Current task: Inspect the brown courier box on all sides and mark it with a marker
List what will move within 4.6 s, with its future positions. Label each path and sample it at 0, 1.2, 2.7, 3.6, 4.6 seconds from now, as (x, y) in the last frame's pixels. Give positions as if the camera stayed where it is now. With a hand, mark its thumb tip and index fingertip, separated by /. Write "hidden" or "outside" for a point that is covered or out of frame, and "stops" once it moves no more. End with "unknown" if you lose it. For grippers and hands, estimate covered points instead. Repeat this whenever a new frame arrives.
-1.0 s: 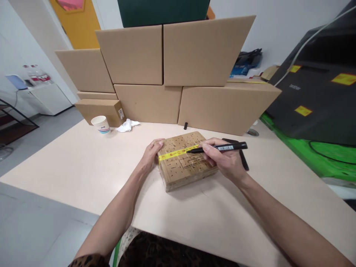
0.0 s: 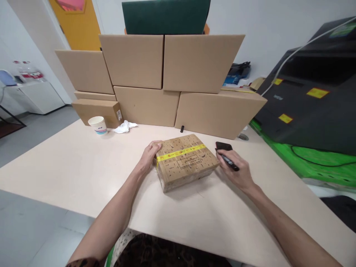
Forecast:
black marker pen: (228, 161) (211, 176) stops
black smartphone with red edge: (224, 148) hidden (201, 170) (207, 162) hidden
left hand: (162, 144)/(163, 144) (161, 143)/(156, 136) (201, 192)/(182, 163) (198, 189)/(182, 163) (177, 189)/(178, 174)

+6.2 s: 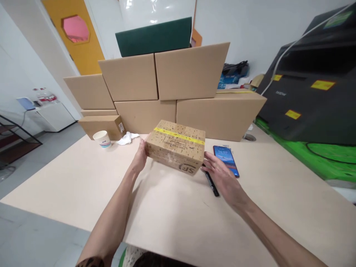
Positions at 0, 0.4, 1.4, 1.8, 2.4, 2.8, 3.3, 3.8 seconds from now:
brown courier box with yellow tape: (176, 147) (177, 148) (183, 146) (183, 149) (184, 150) (190, 150) (187, 147) (204, 153)
left hand: (142, 137)/(156, 133) (137, 139)/(146, 132) (161, 153)/(154, 136) (152, 147)/(155, 137) (154, 149)/(155, 134) (166, 160)/(160, 135) (163, 148)/(164, 147) (162, 151)/(172, 146)
right hand: (214, 165)/(205, 153) (223, 165)/(213, 150) (210, 171)/(208, 154) (219, 163)/(214, 151) (226, 164)/(221, 150) (220, 163)/(218, 146) (217, 183)/(218, 161) (235, 156)/(234, 147)

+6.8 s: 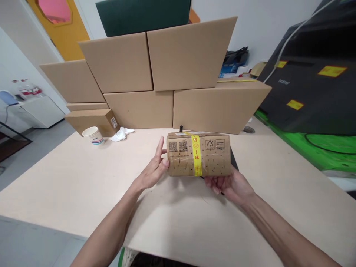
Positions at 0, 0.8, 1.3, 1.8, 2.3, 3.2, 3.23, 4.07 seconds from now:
brown courier box with yellow tape: (199, 154) (201, 156) (178, 139) (183, 143) (186, 146) (186, 145) (184, 142) (191, 143)
left hand: (167, 158)/(169, 140) (179, 181)/(168, 141) (154, 146)/(153, 138) (154, 145)/(154, 140) (156, 146)/(158, 140) (156, 143)/(158, 144) (154, 142)/(156, 143) (157, 143)/(168, 148)
right hand: (216, 159)/(206, 171) (229, 153)/(208, 156) (221, 154)/(211, 157) (218, 159)/(209, 153) (218, 162)/(211, 149) (223, 150)/(214, 151) (221, 152)/(214, 153) unknown

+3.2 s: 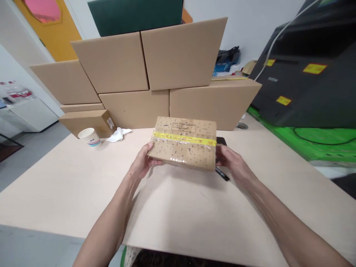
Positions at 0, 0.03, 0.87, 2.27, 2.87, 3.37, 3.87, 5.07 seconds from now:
brown courier box with yellow tape: (184, 143) (181, 140) (187, 141) (188, 136) (192, 138) (191, 139) (193, 135) (190, 143)
left hand: (154, 142)/(156, 143) (152, 141)/(154, 142) (155, 142)/(166, 146) (152, 145)/(159, 136) (161, 163)/(162, 137) (152, 145)/(163, 137) (144, 141)/(165, 139) (159, 150)/(159, 134)

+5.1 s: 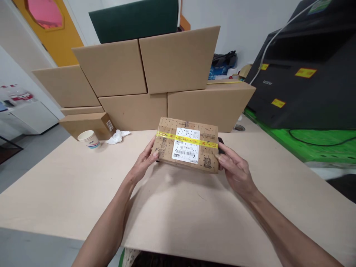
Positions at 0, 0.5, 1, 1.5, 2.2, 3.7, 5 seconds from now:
brown courier box with yellow tape: (186, 145) (176, 148) (148, 135) (148, 142) (174, 150) stops
black marker pen: hidden hidden (163, 160) (202, 150) (217, 134) (203, 129) (199, 136)
left hand: (157, 151)/(157, 136) (151, 146)/(158, 148) (133, 141)/(142, 144) (142, 143)/(142, 139) (164, 157)/(153, 141) (173, 168)/(167, 153) (174, 168)/(167, 152)
right hand: (218, 157)/(215, 143) (225, 150)/(218, 144) (172, 160)/(165, 160) (205, 144)/(210, 145) (221, 132)/(220, 128) (189, 137)/(195, 144) (188, 140)/(193, 147)

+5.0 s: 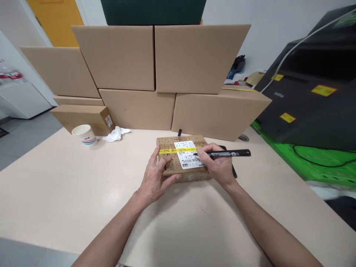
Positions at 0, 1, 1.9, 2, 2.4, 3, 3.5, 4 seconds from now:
black marker pen: (222, 154) (229, 232) stops
black smartphone with red edge: (229, 161) (221, 156) (243, 150) (245, 149) (200, 165) (197, 169) stops
left hand: (177, 176)/(171, 158) (176, 173)/(171, 156) (169, 171)/(165, 158) (172, 179)/(174, 169) (208, 189)/(203, 173) (202, 192)/(195, 165) (202, 190)/(197, 168) (200, 189)/(197, 169)
right hand: (198, 149)/(202, 157) (218, 161)/(228, 151) (242, 147)/(247, 147) (248, 148)/(251, 144) (209, 163)/(209, 149) (205, 169)/(206, 159) (204, 171)/(207, 157) (203, 172)/(207, 154)

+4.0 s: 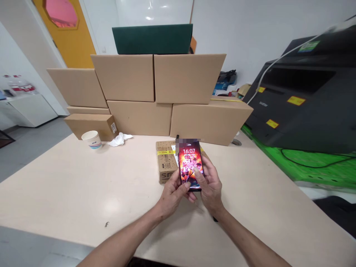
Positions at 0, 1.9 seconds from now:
black smartphone with red edge: (191, 165) (226, 164)
left hand: (193, 183)/(191, 168) (198, 197)/(195, 170)
right hand: (196, 170)/(200, 155) (221, 169)/(234, 164)

